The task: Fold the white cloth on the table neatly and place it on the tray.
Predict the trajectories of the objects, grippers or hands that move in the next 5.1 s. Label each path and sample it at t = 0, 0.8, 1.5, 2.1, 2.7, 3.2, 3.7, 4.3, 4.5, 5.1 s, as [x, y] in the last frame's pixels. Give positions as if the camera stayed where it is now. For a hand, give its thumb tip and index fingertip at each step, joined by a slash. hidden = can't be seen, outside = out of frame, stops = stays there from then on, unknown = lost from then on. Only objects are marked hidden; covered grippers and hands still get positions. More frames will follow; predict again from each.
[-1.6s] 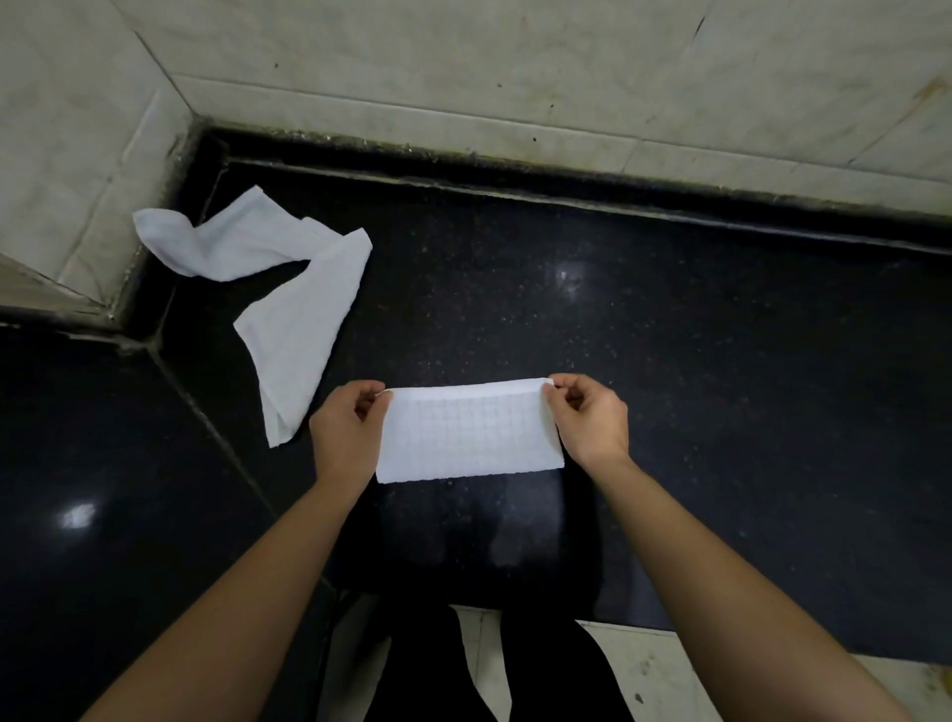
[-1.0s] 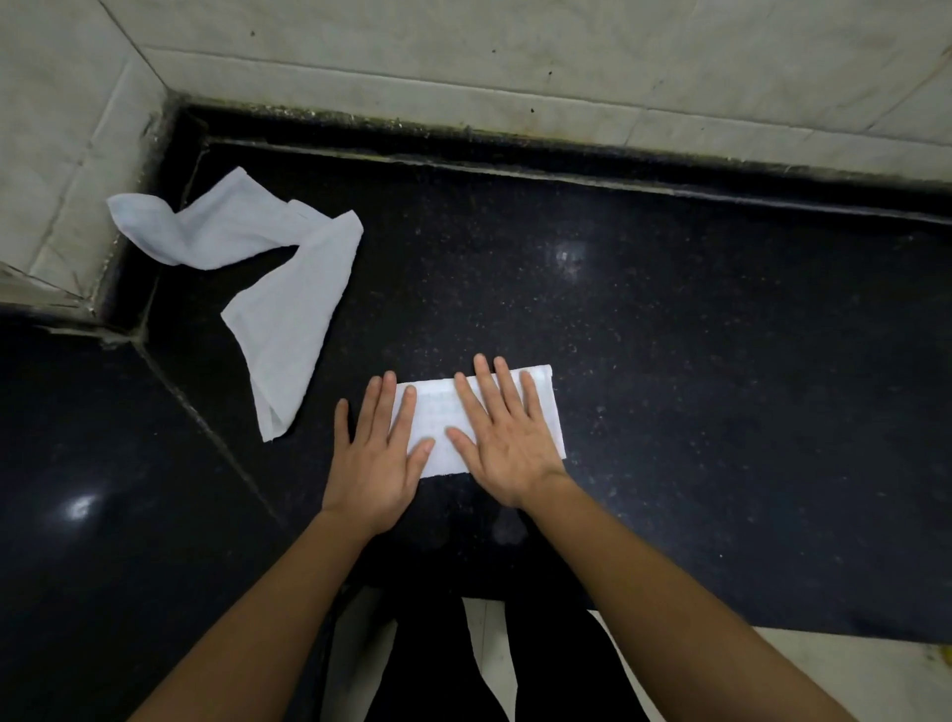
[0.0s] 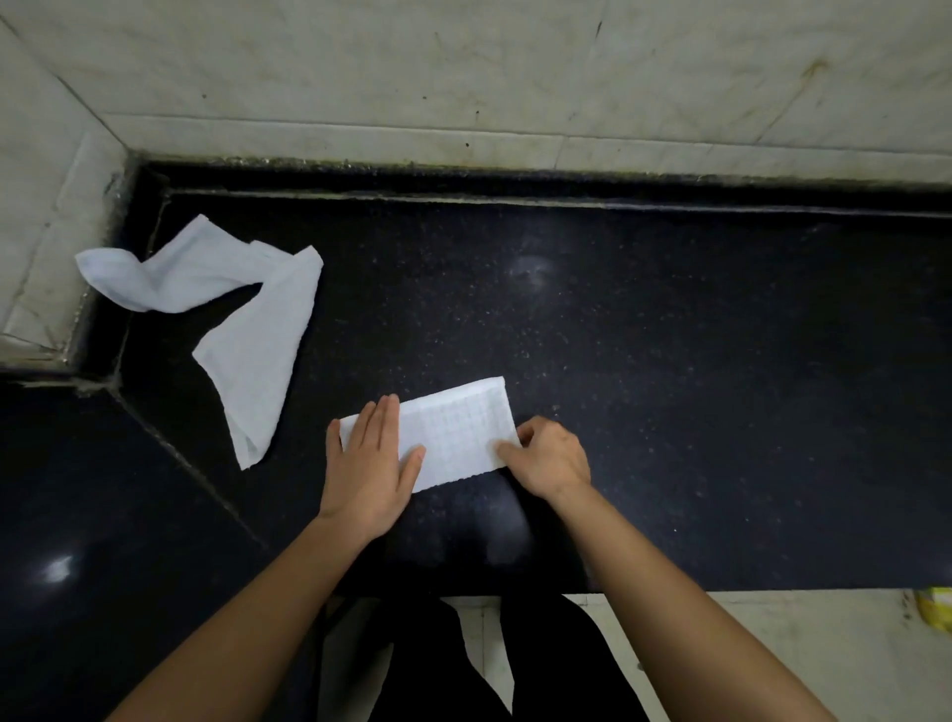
white cloth: [439, 436] [466, 424] [468, 440] [470, 446] [470, 420] [466, 415] [466, 420] [476, 426] [476, 451] [477, 466]
left hand: [416, 443]/[388, 401] [468, 347]/[472, 347] [422, 531]/[431, 516] [428, 484]/[429, 478] [433, 396]/[418, 382] [440, 428]/[436, 394] [449, 442]/[438, 382] [451, 409]/[443, 373] [439, 428]/[422, 392] [471, 440]/[481, 389]
right hand: [503, 443]/[515, 443] [532, 385]/[514, 377] [510, 522]/[509, 513] [504, 482]/[520, 480] [507, 390]/[512, 382] [494, 426]/[493, 385] [481, 444]/[497, 383] [531, 427]/[540, 411] [527, 445]/[543, 426] [507, 477]/[516, 473]

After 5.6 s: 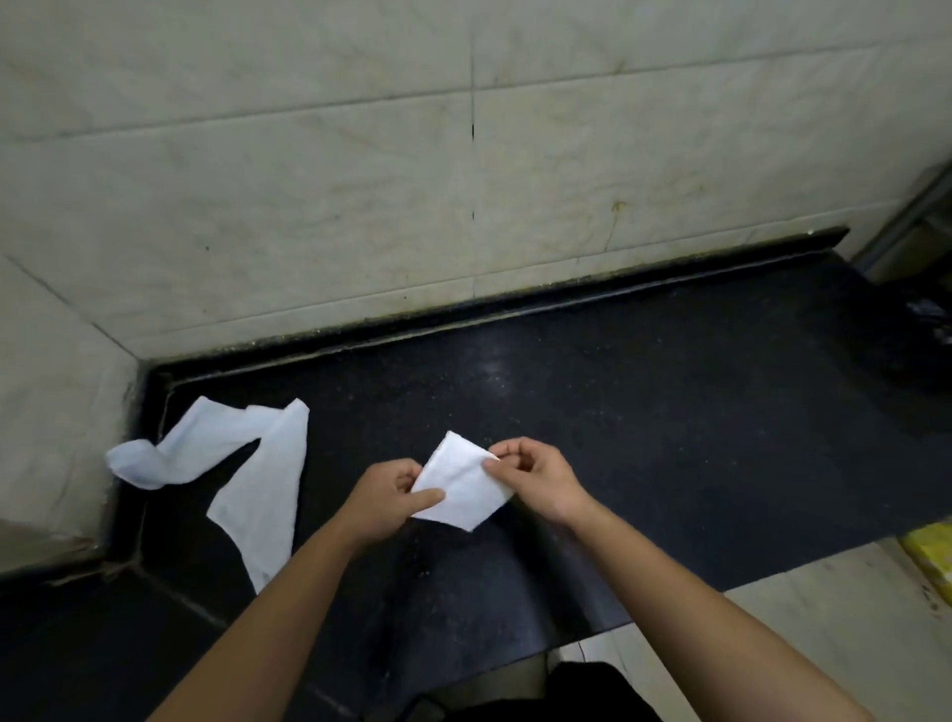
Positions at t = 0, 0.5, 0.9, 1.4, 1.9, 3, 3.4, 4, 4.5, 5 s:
white cloth: [460, 482] [551, 534] [824, 582] outside outside outside outside outside outside outside
left hand: [443, 496]/[432, 495] [561, 530]/[565, 504] [797, 581]/[782, 558] outside outside outside outside outside outside outside
right hand: [488, 466]/[490, 459] [586, 547]/[576, 507] [837, 579]/[830, 535] outside outside outside outside outside outside outside

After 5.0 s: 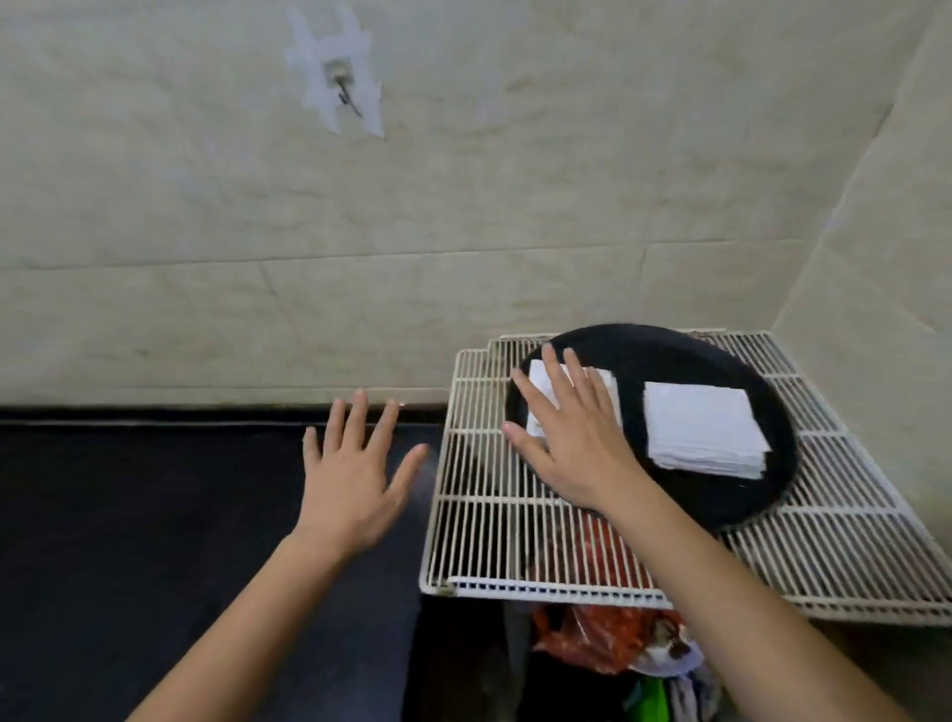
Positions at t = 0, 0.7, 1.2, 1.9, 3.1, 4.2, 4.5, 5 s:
left hand: [418, 450]/[393, 400] outside outside outside outside outside outside outside
right hand: [509, 420]/[518, 365] outside outside outside outside outside outside outside

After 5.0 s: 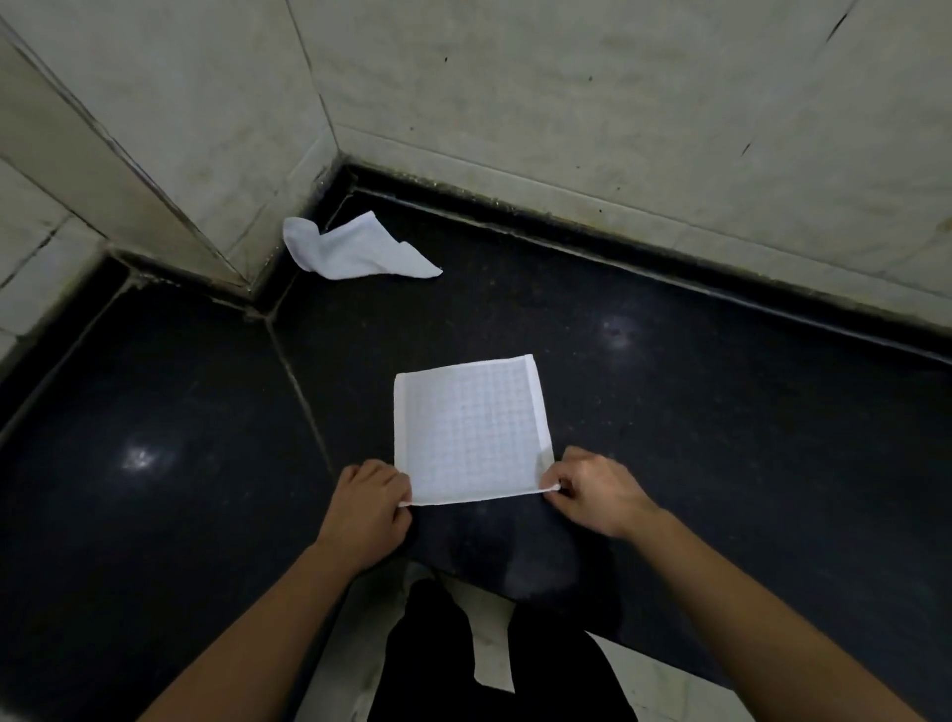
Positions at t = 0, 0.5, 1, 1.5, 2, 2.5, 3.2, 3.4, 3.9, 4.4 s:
white cloth: [472, 430] [469, 418] [467, 408] [466, 406] [461, 406] [462, 415] [464, 430] [470, 416] [456, 424] [452, 430]
left hand: [394, 519]/[395, 514] [401, 436]/[400, 441] [392, 388]/[387, 389] [395, 386]/[381, 378] [447, 410]/[432, 372] [447, 435]/[422, 400] [495, 362]/[517, 354] [486, 339]/[496, 335] [404, 426]/[419, 414] [381, 448]/[403, 431]
right hand: [548, 492]/[542, 489] [545, 427]/[543, 424] [523, 361]/[522, 354] [524, 360]/[530, 344] [474, 402]/[480, 360] [512, 406]/[541, 376] [527, 397]/[531, 384] [533, 367]/[537, 349] [469, 454]/[463, 444] [455, 478]/[450, 467]

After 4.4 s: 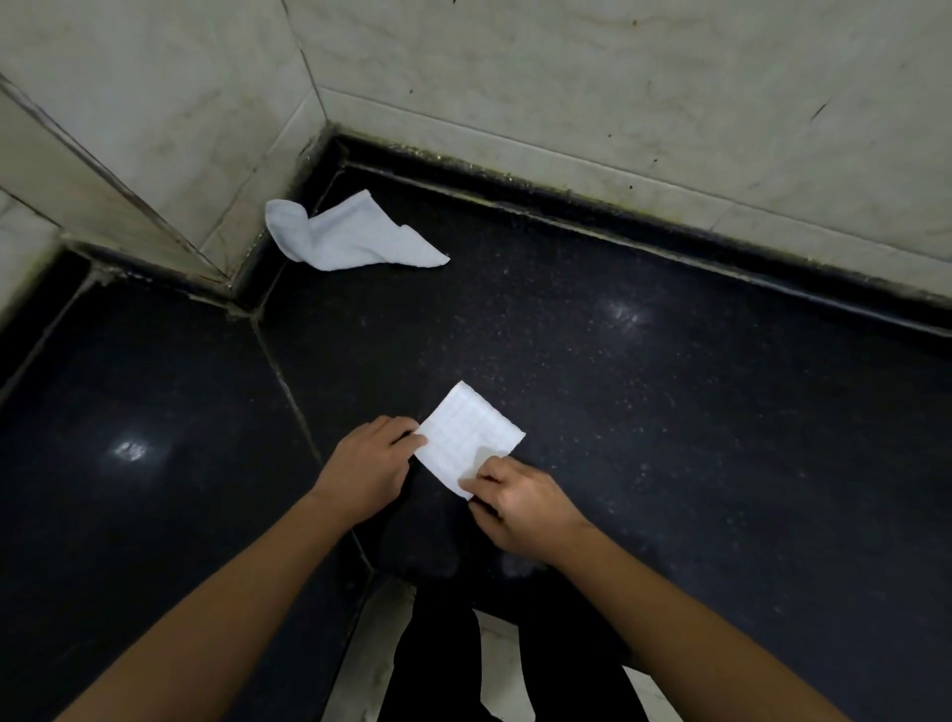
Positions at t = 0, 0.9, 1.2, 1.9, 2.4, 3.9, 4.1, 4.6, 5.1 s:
white cloth: [466, 438] [472, 444] [464, 447] [457, 433] [580, 484] outside hidden hidden outside
left hand: [389, 463]/[412, 443] [455, 401]/[485, 366] [448, 399]/[471, 391] [429, 400]/[407, 335] [538, 458]/[543, 381] outside outside unknown
right hand: [474, 498]/[467, 484] [508, 433]/[533, 398] [496, 442]/[510, 424] [492, 413]/[500, 363] [629, 454]/[619, 426] outside unknown

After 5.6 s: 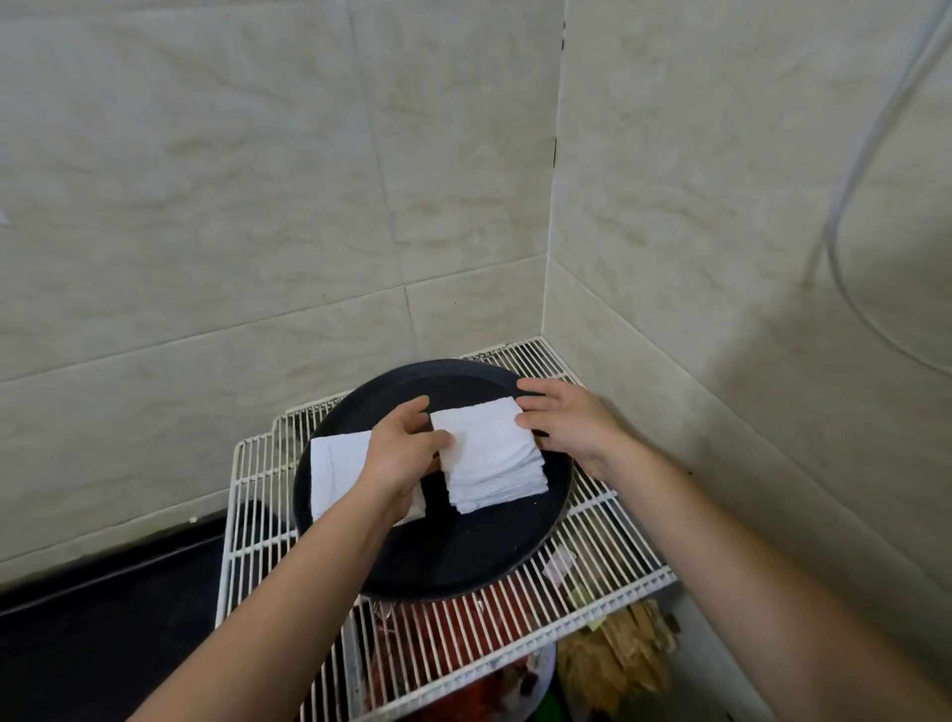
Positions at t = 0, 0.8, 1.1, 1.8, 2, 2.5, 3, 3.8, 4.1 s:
white cloth: [488, 445] [487, 452] [481, 455] [187, 587] hidden hidden hidden hidden hidden
left hand: [450, 440]/[428, 401] [454, 470]/[447, 418] [428, 450]/[412, 390] outside unknown
right hand: [519, 423]/[519, 387] [530, 455]/[521, 433] [521, 442]/[518, 411] outside outside unknown

